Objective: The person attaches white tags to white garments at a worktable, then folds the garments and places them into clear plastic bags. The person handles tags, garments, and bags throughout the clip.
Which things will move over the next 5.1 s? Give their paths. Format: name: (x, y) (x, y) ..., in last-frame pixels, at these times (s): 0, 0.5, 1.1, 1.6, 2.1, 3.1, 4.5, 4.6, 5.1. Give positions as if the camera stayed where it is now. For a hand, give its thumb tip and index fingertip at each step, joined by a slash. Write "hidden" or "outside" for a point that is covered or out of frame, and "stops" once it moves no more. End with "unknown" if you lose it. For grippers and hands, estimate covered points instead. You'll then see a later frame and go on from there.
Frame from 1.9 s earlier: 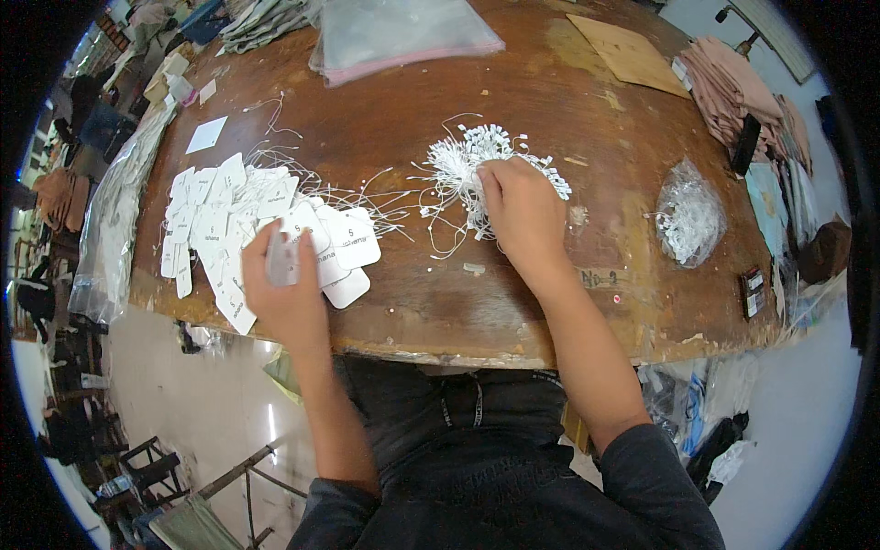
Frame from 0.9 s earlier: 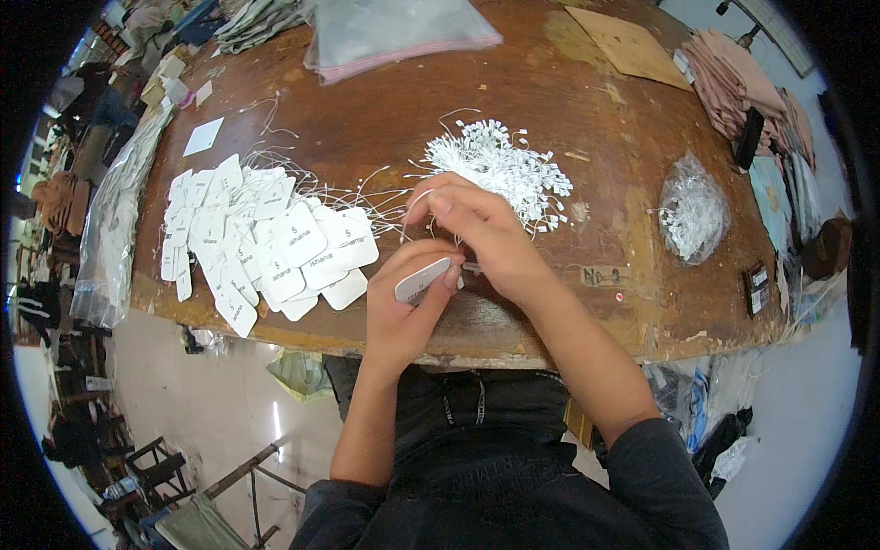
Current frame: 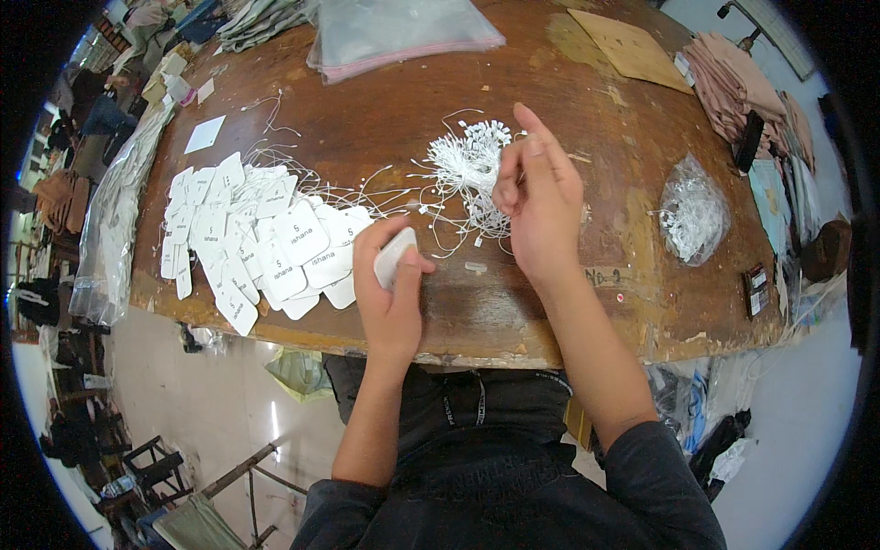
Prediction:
white hang tag: (395, 257) (399, 257) (405, 256) (402, 257) (398, 255) (402, 252) (400, 258) (399, 258) (394, 225)
single white string fastener: (419, 226) (434, 231) (423, 214) hidden hidden hidden hidden hidden (413, 209)
left hand: (407, 247)/(411, 233) (406, 247)/(402, 237) (409, 247)/(406, 233) (413, 250)/(401, 234) (408, 254)/(390, 236) (409, 254)/(396, 240) (409, 253)/(389, 236) (407, 256)/(388, 243) (395, 261)/(400, 226)
right hand: (532, 140)/(509, 120) (441, 198)/(426, 199) (421, 226)/(425, 224) (423, 233)/(423, 230) (417, 241)/(422, 236) (419, 238)/(423, 233) (416, 243)/(419, 234) (417, 244)/(418, 236) (418, 226)/(415, 231)

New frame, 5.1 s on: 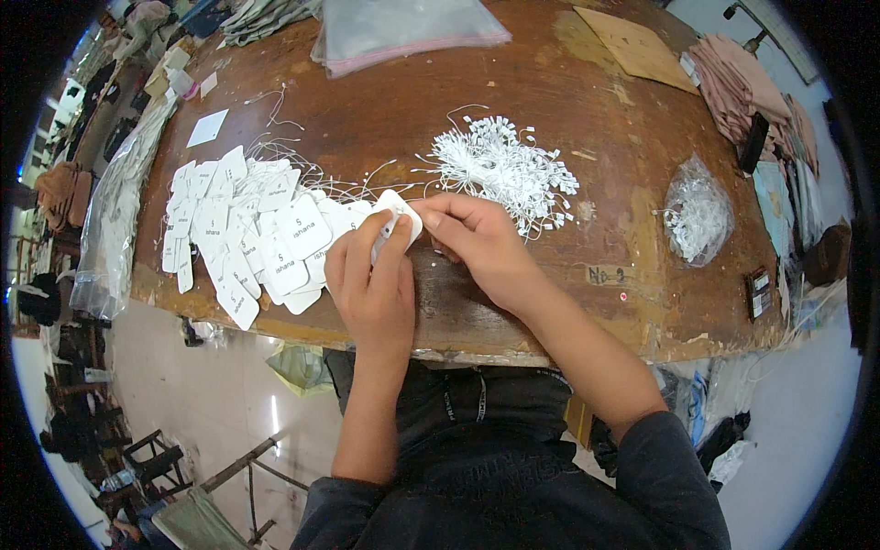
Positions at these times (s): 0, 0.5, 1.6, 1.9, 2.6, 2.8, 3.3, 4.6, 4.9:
white hang tag: (397, 220) (324, 255) hidden hidden hidden hidden hidden hidden hidden
bundle of white string fasteners: (505, 168) (505, 168) (662, 196) (733, 205) (751, 221) (751, 221) (751, 221) hidden hidden
clear bag of white fasteners: (697, 213) (697, 213) (697, 213) (763, 238) (777, 236) (777, 236) (777, 236) hidden hidden
pile of white hang tags: (254, 236) (254, 236) (231, 219) (228, 216) (226, 214) (220, 219) (216, 210) (196, 215) (169, 203)
left hand: (398, 256)/(403, 221) (326, 259)/(299, 241) (305, 264)/(308, 243) (310, 269)/(310, 252) (332, 286)/(328, 244) (335, 287)/(328, 246) (343, 284)/(324, 236) (245, 226)/(232, 245) (201, 219)/(185, 228)
right hand: (422, 221)/(418, 226) (516, 138)/(511, 162) (665, 204)/(664, 191) (739, 207)/(741, 192) (639, 227)/(644, 216) (636, 236)/(642, 209) (613, 295)/(607, 243) (296, 232)/(260, 192) (234, 216)/(214, 177)

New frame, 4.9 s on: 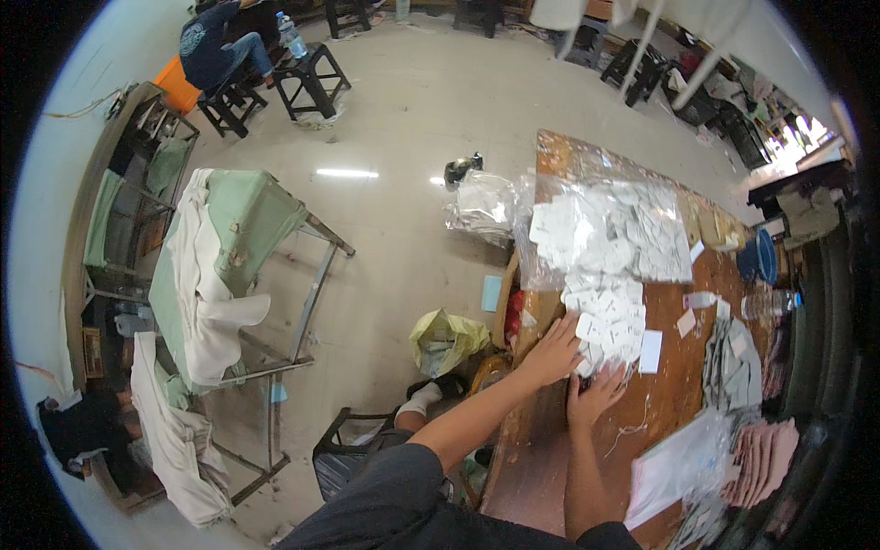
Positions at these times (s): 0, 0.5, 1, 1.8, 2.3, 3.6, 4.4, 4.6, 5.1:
off-white trousers: (176, 437) (176, 437) (176, 437) (176, 437) (176, 437) (176, 437) (174, 449) (160, 452) (156, 446)
left hand: (580, 356)/(579, 326) (552, 378)/(557, 354) (545, 392)/(544, 383) (363, 492)/(362, 485) (406, 503)/(405, 494) (272, 455)/(275, 447) (236, 505)/(242, 505) (218, 519)/(225, 520) (207, 458)/(192, 455)
right hand: (574, 374)/(608, 359) (578, 373)/(610, 361) (556, 388)/(567, 365) (439, 443)/(439, 421) (418, 483)/(404, 468) (349, 467)/(342, 450) (209, 430)/(222, 422) (196, 439)/(205, 436) (192, 435)/(199, 436)

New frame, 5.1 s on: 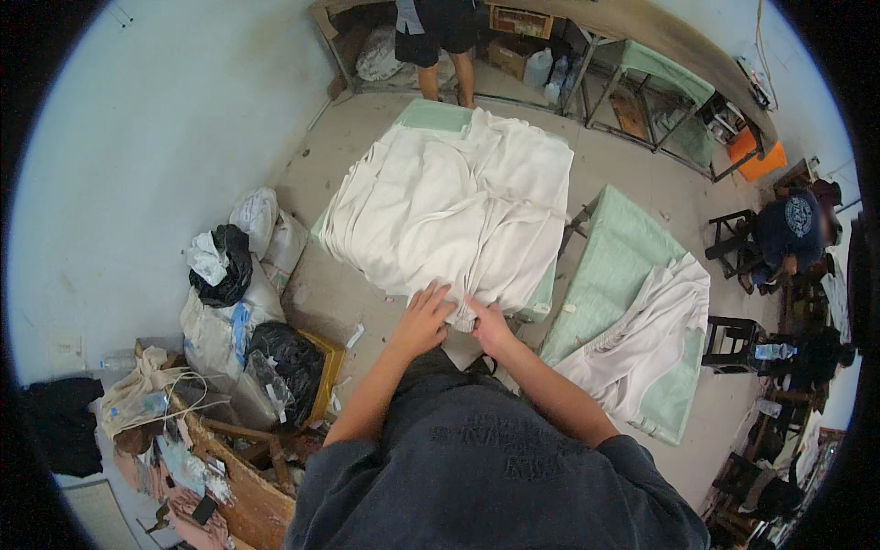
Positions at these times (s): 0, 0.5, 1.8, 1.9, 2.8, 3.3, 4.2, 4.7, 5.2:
off-white trousers: (454, 220) (467, 205) outside outside outside outside outside outside outside
left hand: (445, 326)/(449, 304) (430, 273)/(425, 258) (395, 538)/(420, 549) outside outside outside outside outside (347, 528)/(349, 541)
right hand: (472, 298)/(466, 295) (483, 293)/(463, 279) outside outside (259, 473)/(262, 472) (289, 549)/(283, 546) (301, 524)/(303, 538) (290, 509)/(286, 521) (281, 517)/(273, 521)

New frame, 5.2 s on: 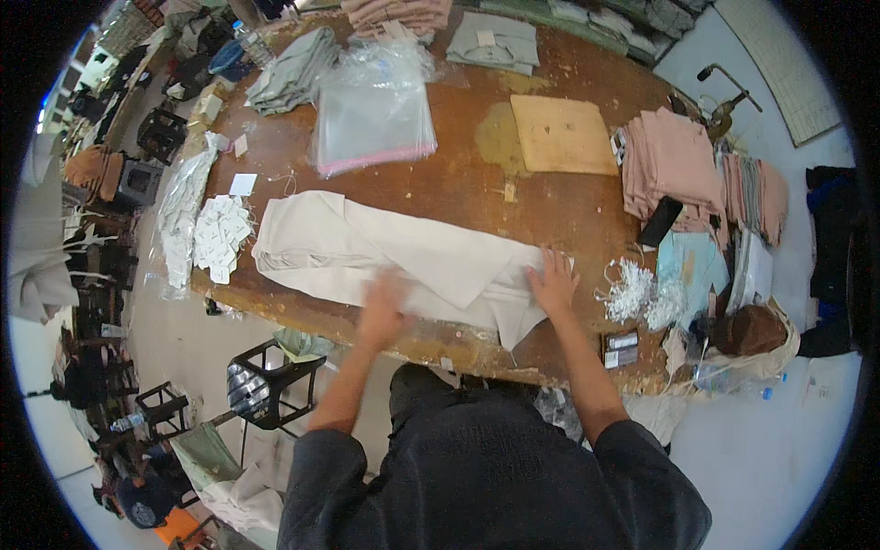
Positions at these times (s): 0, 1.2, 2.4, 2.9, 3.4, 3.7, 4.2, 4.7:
off-white trousers: (406, 264) (365, 257) (348, 251) (413, 258) (383, 245) stops
left hand: (415, 317)/(411, 285) (408, 295)/(407, 294) (364, 288)/(353, 272) (469, 314)/(474, 294) (367, 319)/(370, 304) (297, 269)/(298, 255) (242, 210)/(229, 205) (316, 231)/(312, 229)
right hand: (526, 273)/(542, 249) (458, 246)/(451, 223) (379, 208)/(367, 199) (474, 242)/(479, 225) (419, 289)/(430, 275) (503, 332)/(521, 320) (460, 311)/(475, 299) (389, 263)/(391, 246)

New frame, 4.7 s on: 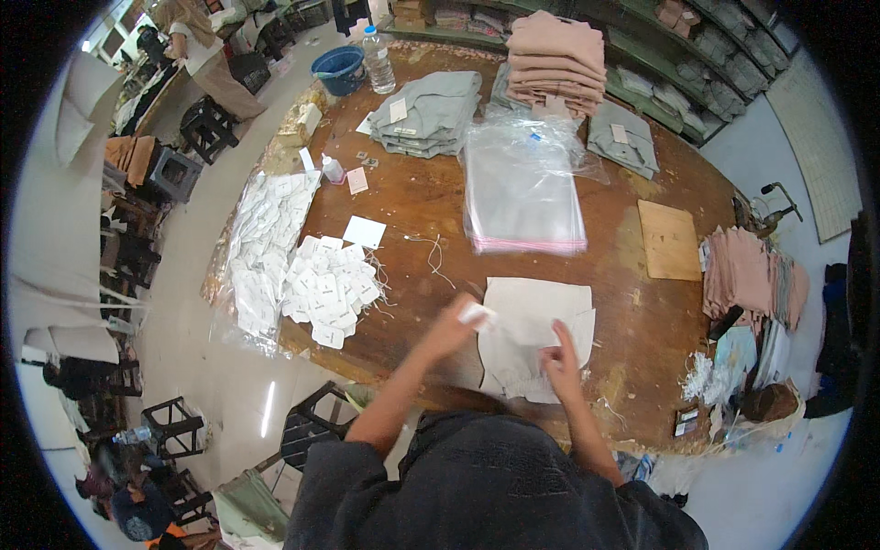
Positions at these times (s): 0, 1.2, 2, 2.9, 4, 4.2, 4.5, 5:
white hang tag with string: (476, 315) (571, 381) (573, 383) (571, 380) (575, 393) (574, 396) (559, 385) (550, 376)
left hand: (481, 316)/(472, 312) (521, 370)/(527, 362) (525, 375)/(532, 365) (537, 380)/(544, 376) (551, 381)/(551, 375) stops
right hand: (549, 356)/(550, 339) (544, 382)/(540, 384) (547, 379)/(549, 377) (551, 383)/(551, 383) (556, 385)/(553, 381) (559, 387)/(554, 382) (565, 389)/(558, 378) (556, 387)/(548, 380)

